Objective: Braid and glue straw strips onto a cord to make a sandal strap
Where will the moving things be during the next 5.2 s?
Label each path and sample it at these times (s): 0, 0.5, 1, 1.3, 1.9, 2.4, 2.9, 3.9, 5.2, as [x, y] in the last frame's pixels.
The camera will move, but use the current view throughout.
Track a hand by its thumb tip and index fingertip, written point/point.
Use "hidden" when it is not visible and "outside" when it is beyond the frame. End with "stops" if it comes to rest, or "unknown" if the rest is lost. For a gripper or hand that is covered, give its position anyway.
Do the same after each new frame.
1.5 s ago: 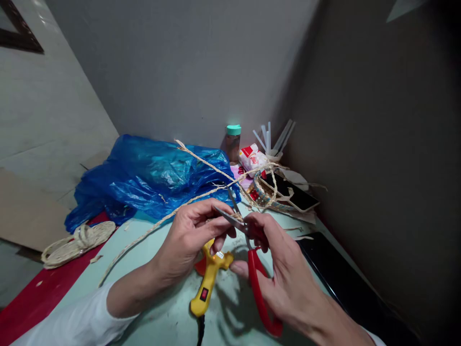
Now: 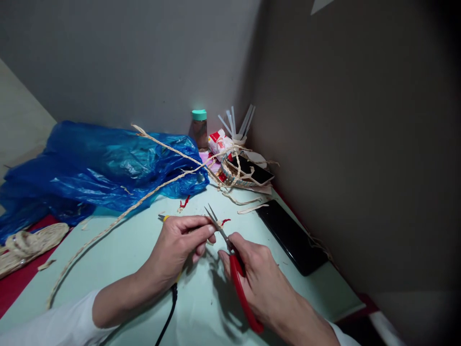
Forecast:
red-handled scissors: [233, 256] [232, 250] [230, 220] [224, 214] [210, 214] stops
yellow hot glue gun: [173, 258] [173, 258] [173, 258] [173, 258] [173, 258] [173, 258] [174, 239] [171, 232] [176, 223]
short braided straw piece: [215, 226] [215, 223] [213, 214] [191, 209] [180, 215] [174, 239] [199, 203] [204, 198] [178, 248]
left hand: [218, 227]/[218, 239] [219, 225]/[216, 238] [215, 215]/[217, 214] [204, 212]/[205, 194] [174, 216]/[175, 211] [176, 224]/[174, 243] [183, 262]/[170, 269] [173, 253]/[164, 264] [184, 238]/[180, 249]
right hand: [224, 253]/[231, 263] [224, 247]/[228, 255] [234, 224]/[237, 225] [229, 214]/[229, 209] [186, 218]/[193, 243] [178, 239]/[187, 267] [205, 209]/[203, 229] [208, 205]/[206, 222] [242, 200]/[237, 203]

